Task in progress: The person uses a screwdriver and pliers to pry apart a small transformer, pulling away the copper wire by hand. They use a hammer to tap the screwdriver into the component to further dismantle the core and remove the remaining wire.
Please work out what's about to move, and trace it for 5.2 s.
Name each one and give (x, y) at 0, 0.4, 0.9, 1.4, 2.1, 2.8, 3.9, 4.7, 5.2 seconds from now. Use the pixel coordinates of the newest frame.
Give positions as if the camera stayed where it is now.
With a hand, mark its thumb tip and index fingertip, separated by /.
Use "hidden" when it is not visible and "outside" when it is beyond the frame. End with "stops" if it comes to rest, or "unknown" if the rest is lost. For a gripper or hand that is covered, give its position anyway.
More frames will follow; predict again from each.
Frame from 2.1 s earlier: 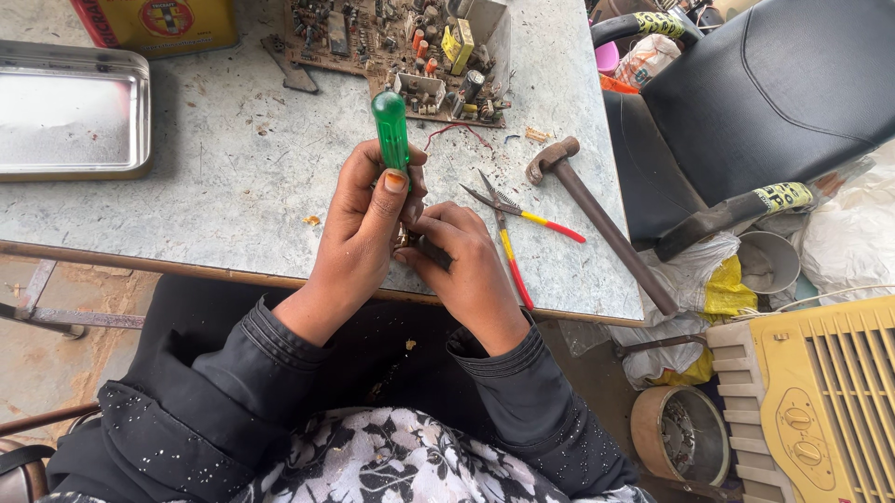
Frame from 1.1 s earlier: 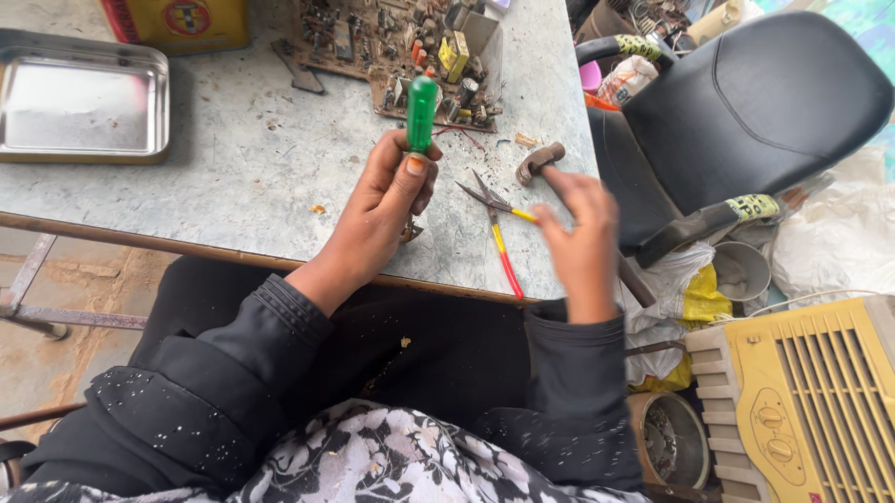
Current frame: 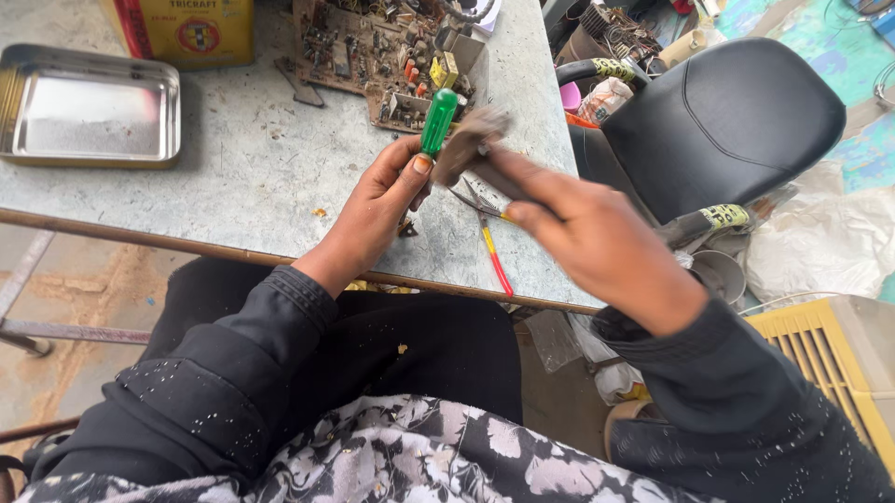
green-handled screwdriver: (429, 151) (426, 153) (399, 144) (420, 142) (409, 145) (419, 147) (420, 153) (373, 140) (379, 189)
claw hammer: (538, 196) (597, 180) (447, 217) (449, 221) (449, 217) (445, 208) (638, 122) (583, 206) (571, 213)
small transformer: (406, 226) (406, 226) (406, 226) (411, 217) (409, 217) (403, 216) (400, 214) (394, 175) (403, 196)
left hand: (427, 160)/(445, 146) (423, 161)/(446, 159) (396, 156)/(412, 145) (415, 148)/(438, 144) (406, 154)/(425, 142) (422, 159)/(436, 147) (425, 168)/(435, 145) (393, 162)/(390, 127) (406, 203)/(390, 189)
right hand: (509, 211)/(501, 151) (579, 181)/(586, 114) (422, 235)/(423, 192) (413, 213)/(416, 191) (413, 214)/(413, 178) (422, 209)/(418, 178) (618, 149)/(624, 81) (563, 203)/(568, 159) (547, 216)/(548, 185)

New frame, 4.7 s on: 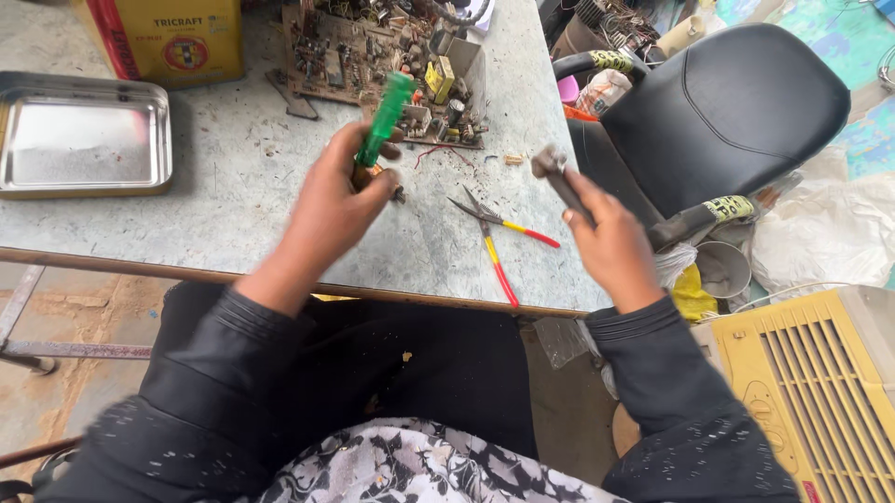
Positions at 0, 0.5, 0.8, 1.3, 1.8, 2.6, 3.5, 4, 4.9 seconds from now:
green-handled screwdriver: (368, 158) (376, 207) (367, 212) (426, 159) (425, 159) (437, 164) (421, 163) stops
small transformer: (392, 191) (402, 212) (408, 224) (403, 238) stops
left hand: (389, 179)/(385, 143) (404, 221)/(387, 206) (401, 227)/(378, 217) (421, 160)/(436, 146) (418, 158)/(439, 144) (433, 164)/(450, 155) (414, 165)/(437, 160) (415, 165)/(438, 160) (415, 155)/(436, 160)
right hand: (566, 212)/(571, 167) (550, 226)/(551, 194) (423, 257)/(429, 217) (413, 253)/(414, 220) (411, 255)/(414, 225) stops

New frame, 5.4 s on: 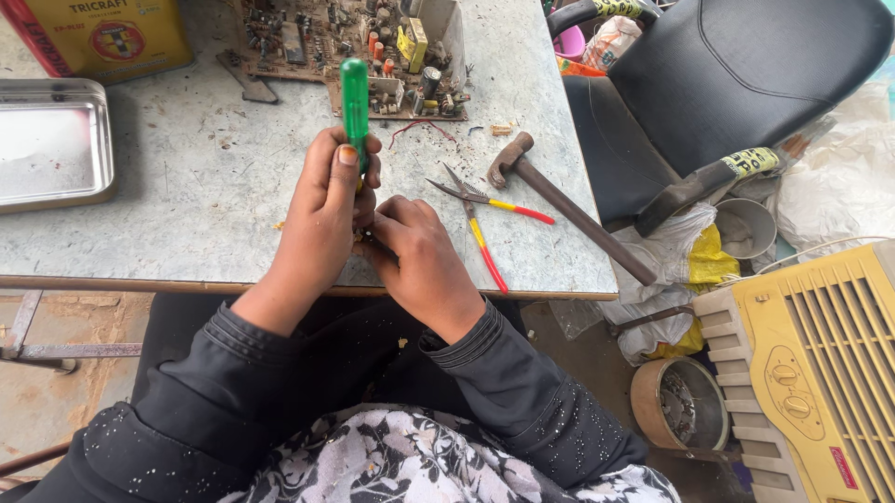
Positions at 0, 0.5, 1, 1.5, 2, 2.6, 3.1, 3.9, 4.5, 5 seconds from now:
green-handled screwdriver: (358, 151) (303, 129) (293, 179) stops
small transformer: (364, 233) (339, 230) (355, 233) (378, 283) (397, 319) (411, 376) (414, 386) (411, 368) (400, 355) (353, 286)
strip of yellowish tape: hidden hidden hidden hidden hidden hidden (448, 349) (445, 362) (536, 356) (441, 200)
left hand: (349, 150)/(375, 147) (306, 143)/(297, 124) (361, 259)/(357, 218) (388, 305)/(381, 275) (403, 344)/(409, 321) (396, 395)/(415, 386) (388, 392)/(436, 372) (426, 384)/(412, 376) (389, 372)/(420, 394) (333, 289)/(390, 284)
right hand: (359, 248)/(362, 227) (367, 242)/(363, 218) (381, 245)/(374, 233) (380, 292)/(399, 260) (423, 309)/(418, 304) (434, 347)/(427, 342) (425, 415)/(440, 376) (432, 380)/(439, 346) (530, 363)/(528, 348) (448, 218)/(431, 193)

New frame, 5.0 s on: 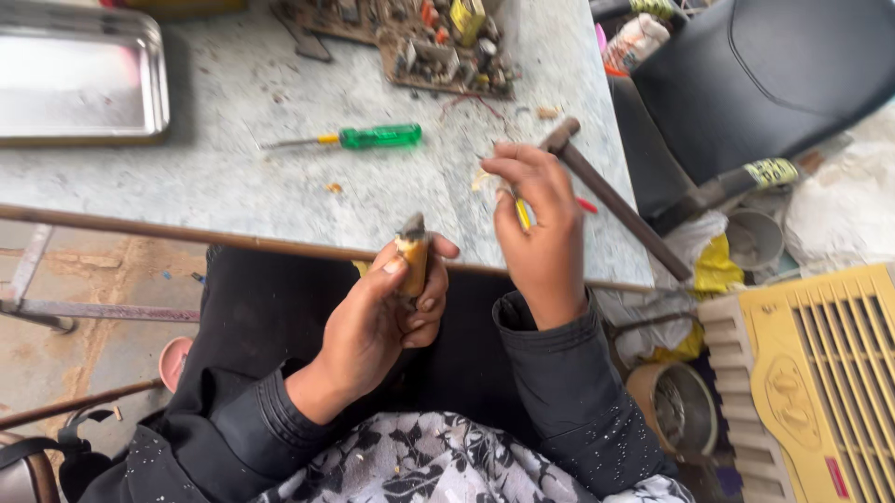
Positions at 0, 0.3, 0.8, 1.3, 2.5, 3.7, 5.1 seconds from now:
small transformer: (411, 257) (428, 177) (443, 201) (434, 185) (424, 194) (431, 175) (428, 177)
strip of yellowish tape: (482, 179) (433, 113) stops
left hand: (394, 258)/(446, 257) (431, 203)/(451, 155) (449, 218)/(436, 177) (441, 206)/(428, 166) (439, 212)/(403, 174) (430, 206)/(428, 170) (416, 189)/(418, 142)
right hand: (504, 193)/(490, 166) (443, 188)/(455, 141) (468, 202)/(457, 188) (471, 199)/(457, 194) (440, 207)/(451, 186) (457, 189)/(451, 161) (434, 211)/(446, 166)

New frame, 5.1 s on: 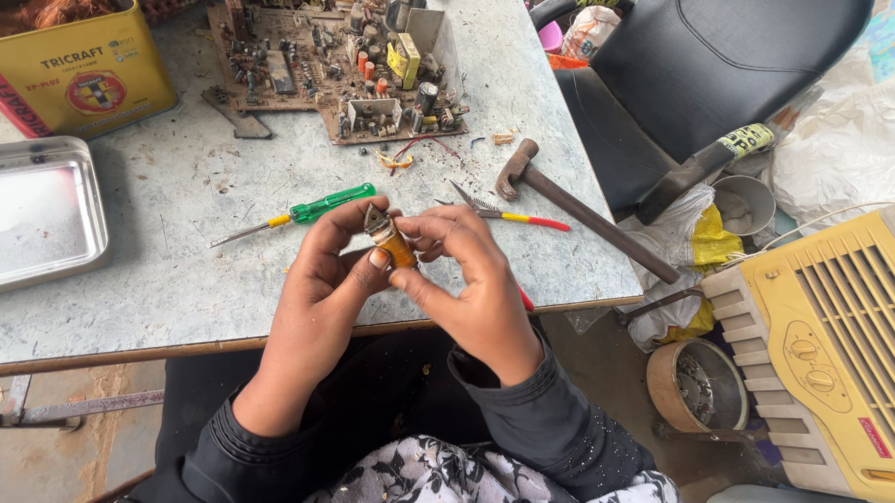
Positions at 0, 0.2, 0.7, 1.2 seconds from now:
small transformer: (390, 242) (395, 249) (396, 257) (398, 259)
left hand: (380, 256)/(376, 204) (386, 263)/(391, 218) (382, 267)/(397, 232) (386, 270)/(397, 236)
right hand: (401, 276)/(406, 230) (396, 274)/(408, 223) (400, 285)/(415, 254) (399, 284)/(415, 284)

